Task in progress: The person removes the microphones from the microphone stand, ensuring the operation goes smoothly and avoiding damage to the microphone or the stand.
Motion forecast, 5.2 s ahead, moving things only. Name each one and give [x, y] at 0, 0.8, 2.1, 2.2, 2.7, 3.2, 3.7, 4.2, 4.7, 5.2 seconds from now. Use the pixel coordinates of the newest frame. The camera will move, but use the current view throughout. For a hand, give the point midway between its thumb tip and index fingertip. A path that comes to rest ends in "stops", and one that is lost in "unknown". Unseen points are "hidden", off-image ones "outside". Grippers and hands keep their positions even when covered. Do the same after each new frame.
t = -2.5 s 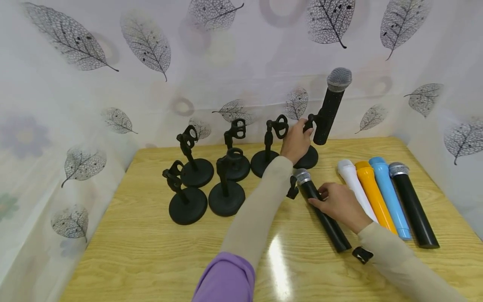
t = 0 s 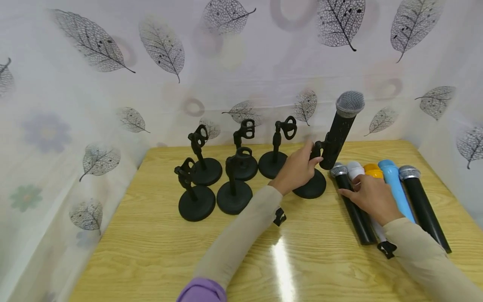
plain black microphone with silver head: [354, 206] [350, 223] stops
speckled black microphone with silver mesh head: [339, 131] [327, 146] [306, 165] [305, 166] [304, 168] [305, 169] [311, 164] [317, 160] [321, 154] [328, 149]
black microphone stand with round base: [311, 174] [300, 187] [282, 205] stops
left hand: [319, 157] [306, 172] [285, 192] [284, 192] [285, 191] [290, 184] stops
right hand: [348, 189] [344, 178] [305, 168] [302, 169] [298, 175] [300, 176] [305, 173] [310, 169] [313, 164] [320, 159]

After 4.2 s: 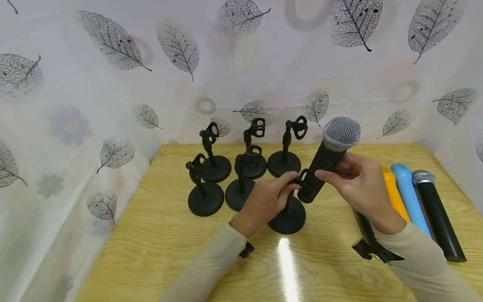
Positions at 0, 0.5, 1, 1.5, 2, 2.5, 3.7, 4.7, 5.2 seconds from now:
speckled black microphone with silver mesh head: [328, 159] [332, 154] [340, 149] [348, 144] [357, 137] [359, 135] [375, 127] [355, 149] [340, 164]
left hand: [300, 183] [300, 183] [300, 183] [300, 183] [300, 183] [300, 182] [300, 182] [294, 195] [293, 202]
right hand: [320, 169] [323, 164] [331, 159] [337, 154] [345, 149] [346, 146] [363, 138] [348, 152] [339, 158]

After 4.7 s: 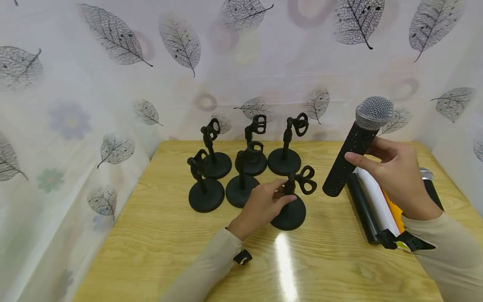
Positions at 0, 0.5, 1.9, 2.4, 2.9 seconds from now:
speckled black microphone with silver mesh head: [356, 146] [341, 161] [335, 191] stops
black microphone stand with round base: [290, 201] [290, 199] [287, 180] stops
left hand: [295, 192] [294, 199] [290, 181] stops
right hand: [350, 149] [340, 155] [332, 184] stops

